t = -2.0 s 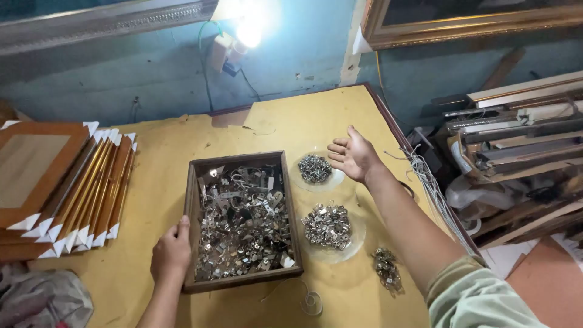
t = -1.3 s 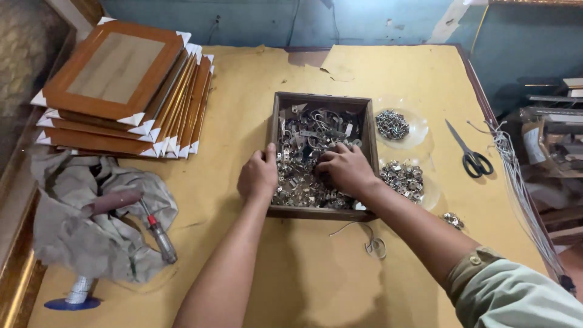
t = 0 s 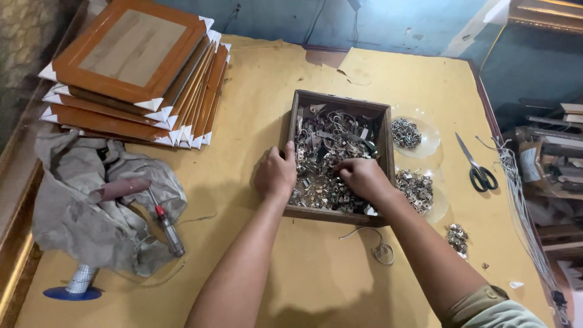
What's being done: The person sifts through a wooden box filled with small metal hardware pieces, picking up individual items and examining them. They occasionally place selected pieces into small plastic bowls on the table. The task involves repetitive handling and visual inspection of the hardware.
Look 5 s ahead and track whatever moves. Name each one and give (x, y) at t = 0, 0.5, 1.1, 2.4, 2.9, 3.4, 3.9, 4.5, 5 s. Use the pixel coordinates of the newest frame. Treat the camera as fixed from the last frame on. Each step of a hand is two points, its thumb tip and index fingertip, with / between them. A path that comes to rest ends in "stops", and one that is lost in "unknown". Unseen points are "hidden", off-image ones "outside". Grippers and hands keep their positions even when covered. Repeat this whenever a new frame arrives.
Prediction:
small silver metal hardware piece: hidden hidden hidden hidden hidden hidden hidden (352, 162) (444, 185)
left hand: (289, 142)/(284, 156) (290, 144)/(283, 158) (291, 144)/(284, 159) (290, 143)/(285, 159) (291, 143)/(284, 159) (290, 143)/(285, 158) (291, 143)/(284, 159) (295, 144)/(286, 161) (302, 144)/(291, 158)
right hand: (341, 176)/(334, 175) (335, 170)/(329, 167) (330, 184)/(321, 180) (322, 178)/(319, 176) (338, 160)/(337, 159) (334, 163)/(330, 162) (334, 181)/(332, 179) (348, 169)/(346, 173) (447, 169)/(432, 167)

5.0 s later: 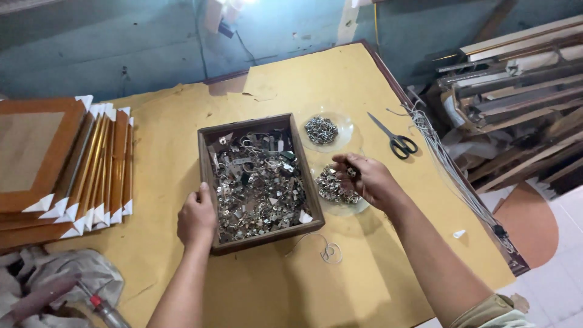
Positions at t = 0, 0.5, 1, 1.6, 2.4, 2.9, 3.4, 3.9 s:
right hand: (347, 157)/(336, 159) (361, 161)/(354, 157) (272, 217)/(268, 220) (252, 217)/(251, 215) (258, 201)/(257, 191) (262, 193)/(269, 195) (269, 214)/(268, 208) (261, 201)/(265, 195)

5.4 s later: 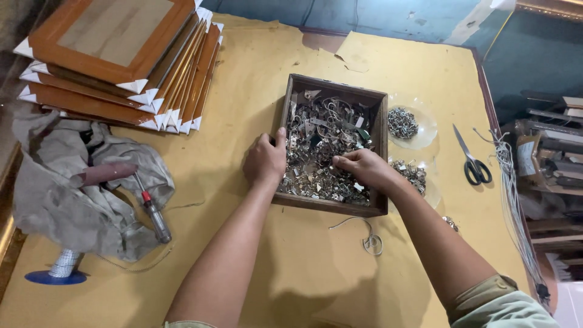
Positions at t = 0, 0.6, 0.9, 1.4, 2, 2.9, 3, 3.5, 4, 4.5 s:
right hand: (337, 159)/(340, 172) (322, 177)/(323, 175) (320, 180)/(319, 178) (333, 153)/(336, 167) (301, 175)/(298, 172) (303, 167)/(304, 166) (311, 154)/(310, 155) (324, 165)/(322, 168) (349, 182)/(331, 175) (331, 184)/(335, 189)

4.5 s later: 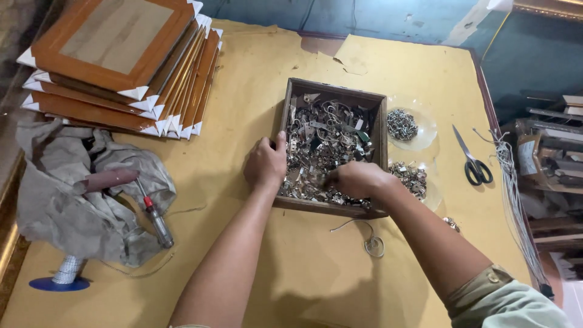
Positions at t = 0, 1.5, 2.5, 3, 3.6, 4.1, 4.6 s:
small silver metal hardware piece: hidden hidden (320, 163) (348, 163) (449, 171) hidden hidden
right hand: (332, 187)/(336, 191) (316, 172)/(311, 169) (320, 169)/(322, 167) (344, 162)/(347, 167) (466, 152)/(449, 148) (375, 161)/(363, 148) (364, 183)/(365, 184)

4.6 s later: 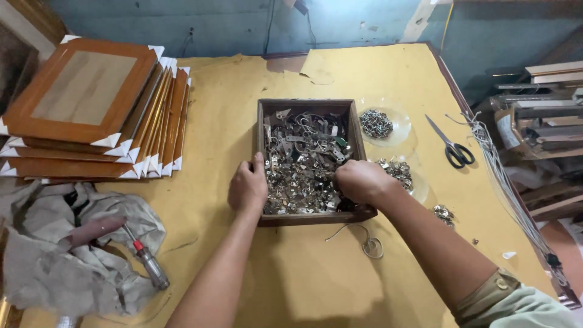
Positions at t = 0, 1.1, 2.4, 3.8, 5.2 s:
right hand: (348, 187)/(350, 188) (305, 186)/(305, 181) (427, 153)/(420, 156) (317, 178)/(316, 177) (286, 190)/(283, 188)

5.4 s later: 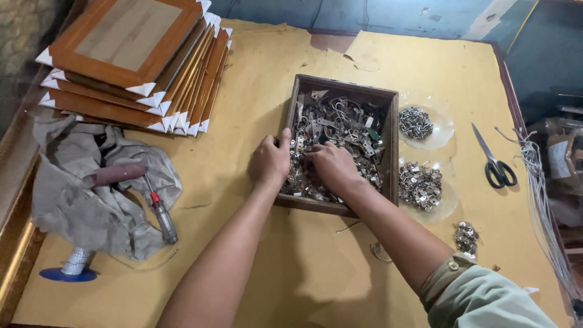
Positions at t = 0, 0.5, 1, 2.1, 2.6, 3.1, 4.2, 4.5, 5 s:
small silver metal hardware piece: hidden hidden (311, 170) (334, 165) (351, 161) (355, 171) hidden hidden hidden
right hand: (313, 170)/(311, 167) (307, 177)/(307, 175) (312, 171)/(312, 170) (334, 167)/(334, 169) (352, 164)/(346, 171) (359, 174)/(354, 167) (306, 170)/(305, 170) (306, 169)/(309, 166) (313, 164)/(309, 155)

